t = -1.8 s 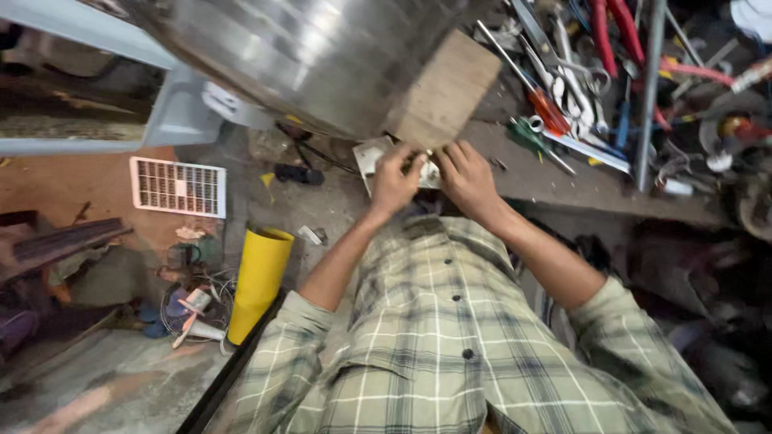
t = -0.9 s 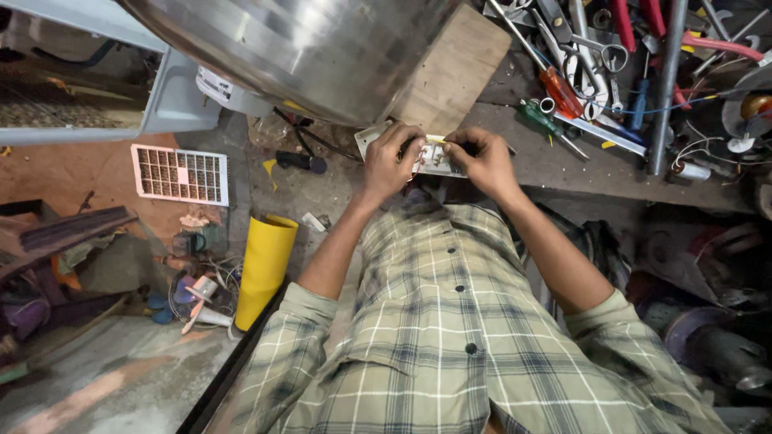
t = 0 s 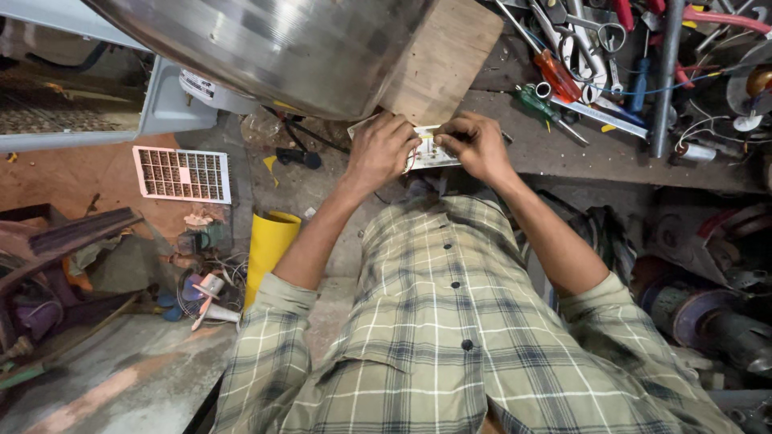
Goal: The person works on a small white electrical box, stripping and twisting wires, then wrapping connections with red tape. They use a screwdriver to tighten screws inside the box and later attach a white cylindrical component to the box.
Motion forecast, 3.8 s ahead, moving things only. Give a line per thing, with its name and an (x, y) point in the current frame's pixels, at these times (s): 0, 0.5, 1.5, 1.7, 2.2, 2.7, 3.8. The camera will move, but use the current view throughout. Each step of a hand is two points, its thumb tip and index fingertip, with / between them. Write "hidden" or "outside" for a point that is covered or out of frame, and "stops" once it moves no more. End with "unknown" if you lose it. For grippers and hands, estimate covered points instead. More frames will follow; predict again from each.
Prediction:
white electrical box base: (359, 130) (358, 119) (373, 141) (353, 101) (336, 93) (344, 109) (323, 57)
white switch panel with wires: (432, 148) (428, 127) (416, 100) (421, 106) (406, 91) (387, 88) (373, 54)
left hand: (416, 142)/(405, 138) (426, 122)/(418, 113) (388, 104)/(387, 88) (422, 99)/(415, 81) (399, 93)/(392, 86) (367, 90)/(358, 85) (374, 58)/(368, 53)
right hand: (437, 139)/(438, 133) (432, 115)/(435, 109) (425, 93)/(427, 89) (428, 96)/(427, 88) (409, 89)/(411, 80) (398, 84)/(399, 75) (382, 57)/(381, 44)

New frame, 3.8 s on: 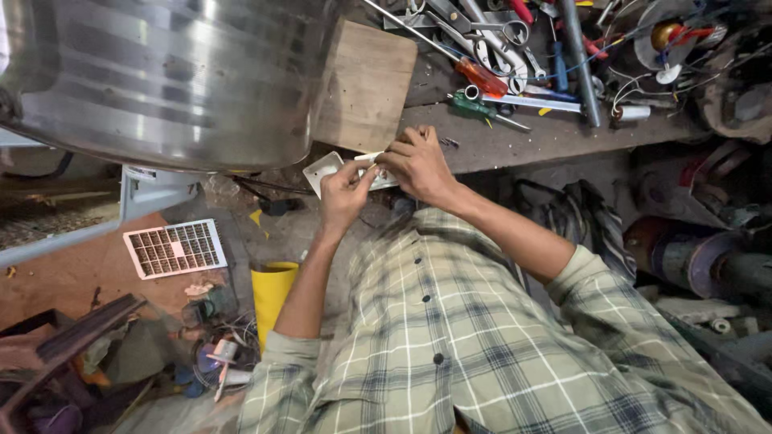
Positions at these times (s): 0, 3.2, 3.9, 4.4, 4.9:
white switch panel with wires: (376, 171) (440, 170) stops
left hand: (376, 170)/(369, 166) outside outside outside outside

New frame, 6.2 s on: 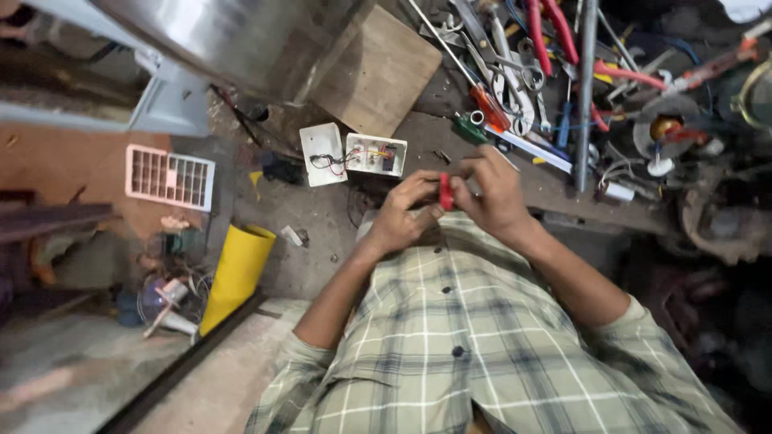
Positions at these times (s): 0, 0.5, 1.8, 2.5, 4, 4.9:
red tape roll: (445, 192) (443, 210) (439, 187) (424, 178) (424, 175) (432, 149)
metal scissors: hidden (499, 37) (499, 37) (474, 63) (524, 162) (534, 78)
strip of red tape: hidden hidden hidden hidden (421, 136) (466, 103)
left hand: (446, 209)/(444, 195) (433, 232)/(430, 217) (432, 209)/(434, 177) (425, 201)/(425, 155) (423, 195)/(427, 114) (476, 158)/(462, 88)
right hand: (453, 176)/(462, 168) (469, 150)/(476, 144) (483, 107)/(486, 75) (497, 115)/(502, 88) (552, 218)/(521, 162) (533, 128)/(536, 100)

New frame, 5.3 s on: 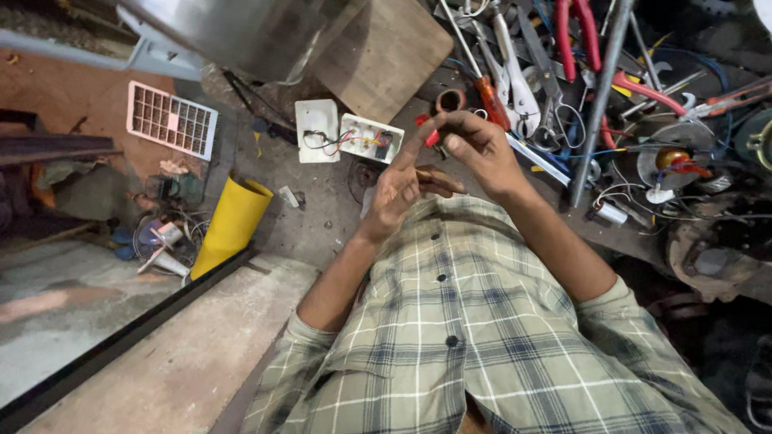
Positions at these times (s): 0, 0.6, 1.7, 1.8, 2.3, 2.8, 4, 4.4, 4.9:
strip of red tape: (428, 130) (396, 159) (381, 187) (382, 186) (392, 194) (392, 192) (393, 173) (383, 171) (386, 175)
left hand: (414, 187)/(429, 121) (390, 219)/(399, 159) (375, 226)/(390, 192) (376, 224)/(391, 196) (370, 167)/(376, 153) (375, 168)/(377, 158) (374, 177)/(380, 153) (378, 175)/(383, 161) (376, 169)/(382, 163)
right hand: (447, 144)/(436, 123) (423, 160)/(413, 152) (398, 197)/(394, 190) (402, 198)/(397, 193) (402, 186)/(400, 182) (399, 188)/(396, 185) (397, 169)/(397, 169) (392, 171)/(394, 169) (396, 174)/(401, 170)

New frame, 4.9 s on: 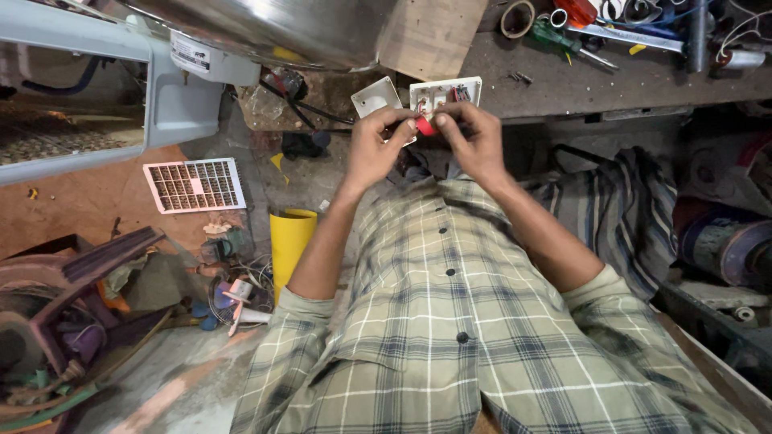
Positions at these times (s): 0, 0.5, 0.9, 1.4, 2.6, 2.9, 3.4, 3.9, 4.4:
strip of red tape: (425, 125) (421, 137) (430, 122) (415, 104) (421, 110) (419, 109) (418, 137) (426, 119) (420, 114)
left hand: (413, 123)/(416, 115) (409, 123)/(414, 116) (416, 133)/(415, 123) (415, 124)/(414, 112) (417, 129)/(407, 125) (413, 132)/(414, 121) (411, 133)/(416, 130) stops
right hand: (436, 119)/(438, 113) (428, 132)/(417, 122) (428, 119)/(426, 107) (426, 116)/(423, 87) (423, 113)/(424, 111) (422, 116)/(419, 102) (425, 132)/(414, 122) (426, 122)/(429, 114) (425, 119)/(422, 110)

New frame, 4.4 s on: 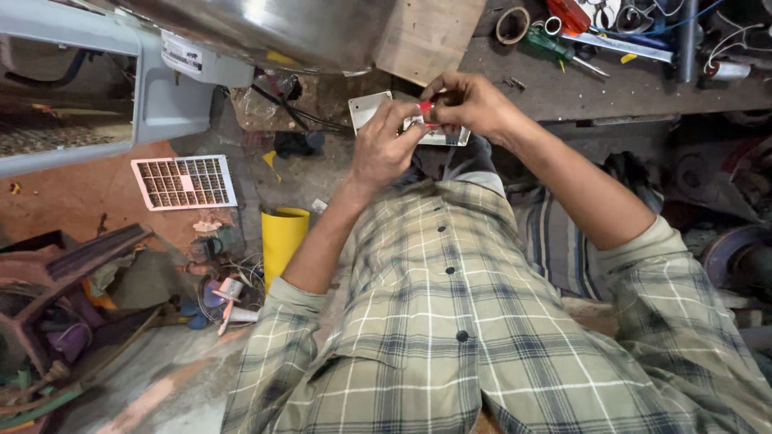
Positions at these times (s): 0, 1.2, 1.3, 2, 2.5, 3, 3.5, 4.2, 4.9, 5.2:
white switch panel with wires: (439, 129) (439, 129) (439, 129) (439, 129) (439, 129) (439, 129) (439, 129) (439, 129) (430, 140) (403, 147)
strip of red tape: (426, 111) (424, 119) (423, 122) (423, 122) (423, 108) (425, 111) (422, 105) (431, 87) (459, 135) (422, 146)
left hand: (421, 134)/(420, 127) (419, 131)/(416, 125) (418, 131)/(416, 126) (413, 123)/(411, 121) (416, 117)/(409, 111) (414, 112)/(411, 108) (417, 115)/(412, 109) (320, 136)/(318, 135) (367, 108)/(359, 97) (347, 117)/(337, 119)
right hand: (430, 116)/(427, 107) (426, 113)/(425, 114) (425, 114)/(423, 112) (429, 124)/(424, 113) (427, 102)/(426, 97) (428, 117)/(430, 102) (428, 110)/(429, 96) (440, 86)/(441, 85) (473, 129)/(468, 128) (433, 150)/(431, 153)

